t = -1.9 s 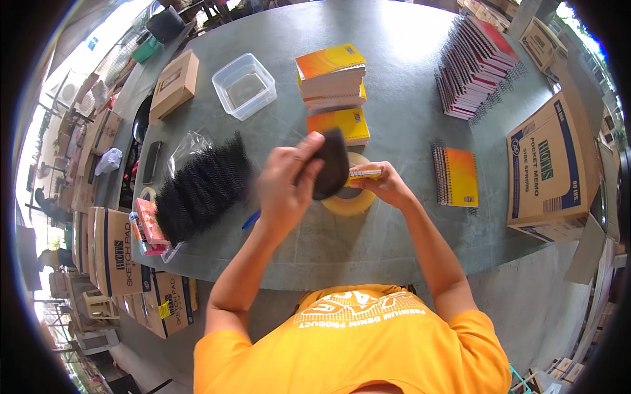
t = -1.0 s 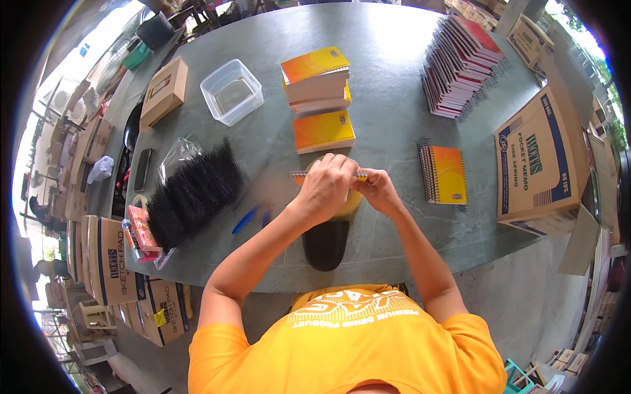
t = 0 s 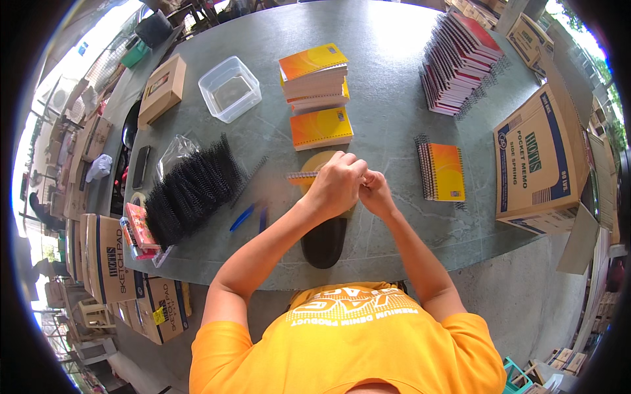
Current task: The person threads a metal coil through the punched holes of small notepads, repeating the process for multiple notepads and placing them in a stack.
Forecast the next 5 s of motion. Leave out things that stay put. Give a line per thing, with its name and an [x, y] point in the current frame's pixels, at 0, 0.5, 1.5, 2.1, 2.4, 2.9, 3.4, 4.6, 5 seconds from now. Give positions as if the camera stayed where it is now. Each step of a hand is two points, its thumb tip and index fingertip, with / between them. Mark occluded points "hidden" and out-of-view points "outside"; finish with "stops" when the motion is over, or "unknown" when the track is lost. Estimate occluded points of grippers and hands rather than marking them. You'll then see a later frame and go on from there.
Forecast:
yellow-orange notepad: [323, 179] [328, 159] [445, 172] stops
yellow-orange notepad: [320, 127] [320, 127] [320, 127] [321, 122] [338, 174] [334, 175] [335, 171] stops
black metal coil: [320, 174] [328, 150] [463, 172] stops
small bunch of black coils: hidden hidden hidden hidden hidden hidden [254, 169] [233, 142] [233, 142]
left hand: [357, 179]/[359, 175] [320, 178]/[313, 165] [348, 184]/[348, 177] [309, 145]/[310, 136] [320, 173]/[321, 169] [285, 159]/[286, 158] [265, 166]/[265, 156] [291, 216]/[297, 208] [281, 229]/[267, 229]
right hand: [351, 184]/[346, 182] [360, 169]/[360, 159] [461, 167]/[466, 155] [395, 155]/[393, 141] [347, 173]/[348, 160] [326, 182]/[322, 171] [327, 165]/[324, 156] [324, 165]/[317, 162] [326, 165]/[318, 163]

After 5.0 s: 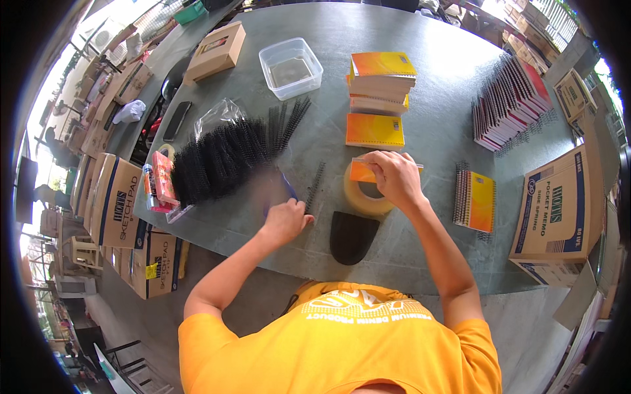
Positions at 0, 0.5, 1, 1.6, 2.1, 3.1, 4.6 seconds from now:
black rubber pad: [352, 236] [352, 236] [352, 236] [352, 236] [353, 242] [362, 198] [361, 242]
black metal coil: [314, 188] [311, 170] [324, 165] [325, 164] [340, 153] [350, 159] [389, 171]
left hand: [309, 217]/[295, 214] [319, 154]/[324, 142] [342, 166]/[339, 168] [333, 167]/[329, 164] [342, 233]/[339, 208] [354, 190]/[374, 173] [395, 182]/[406, 170]
right hand: [374, 166]/[367, 163] [371, 165]/[365, 160] [370, 168]/[360, 159] [353, 168]/[354, 161] [395, 172]/[394, 162] [388, 183]/[386, 173] [390, 186]/[389, 173]

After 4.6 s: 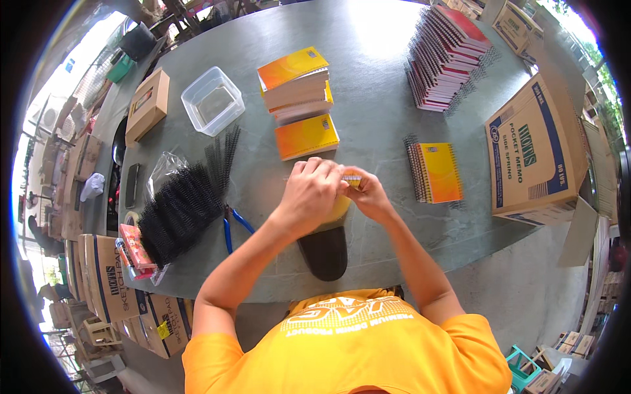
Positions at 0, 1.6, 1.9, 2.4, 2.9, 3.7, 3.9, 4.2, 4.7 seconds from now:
yellow-orange notepad: [326, 184] [444, 177] [439, 171] stops
yellow-orange notepad: [307, 136] [307, 136] [307, 136] [319, 166] [321, 188] [326, 174] [327, 173] [326, 173] [323, 178]
black metal coil: [323, 178] [459, 175] [455, 170] stops
black metal coil: hidden hidden hidden hidden hidden hidden hidden [212, 170] [239, 180]
small bunch of black coils: [223, 155] [223, 155] [223, 155] [223, 155] [223, 155] [226, 156] [234, 162] [249, 158] [249, 158]
left hand: [337, 185]/[343, 170] [311, 192]/[310, 178] [299, 168]/[299, 158] [295, 173]/[298, 166] [315, 201]/[317, 194] [230, 170]/[223, 175] [221, 171]/[217, 177] [217, 167]/[212, 164] [251, 178]/[251, 167]
right hand: [337, 188]/[332, 175] [428, 209]/[435, 183] [426, 200]/[433, 178] [369, 178]/[378, 154] [332, 183]/[336, 155] [317, 177]/[317, 174] [316, 180]/[315, 175] [316, 182]/[313, 174] [308, 182]/[307, 176]

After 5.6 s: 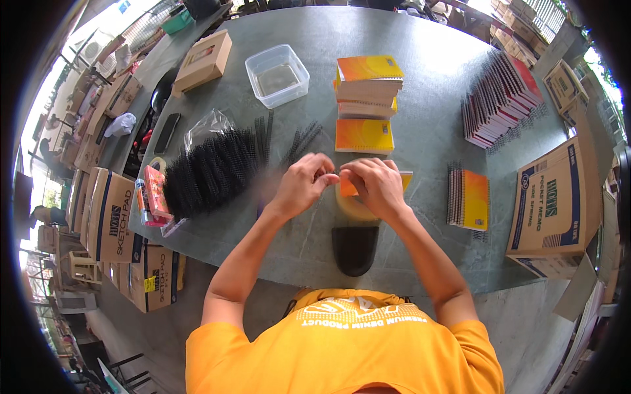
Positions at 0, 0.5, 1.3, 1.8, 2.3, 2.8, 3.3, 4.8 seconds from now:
black rubber pad: [354, 249] [354, 249] [325, 164] [342, 161] [362, 164] [358, 245] [350, 244] [350, 244]
yellow-orange notepad: [376, 182] [376, 183] [376, 181] [375, 181] [374, 180] [367, 182] [373, 182] [469, 195]
black metal coil: [314, 174] [315, 174] [340, 173] [362, 176] [380, 178] [353, 171] [371, 176] [486, 202]
left hand: [334, 181]/[328, 172] [334, 177]/[328, 168] [323, 183]/[333, 157] [336, 178]/[349, 155] [353, 171]/[364, 148] [358, 235]/[366, 217] [388, 181]/[386, 175] [391, 212]/[400, 199]
right hand: [352, 176]/[350, 172] [348, 176]/[350, 167] [379, 187]/[375, 174] [377, 189]/[374, 177] [377, 190]/[372, 179] [379, 186]/[374, 174] [380, 192]/[375, 186] [480, 197]/[489, 186]

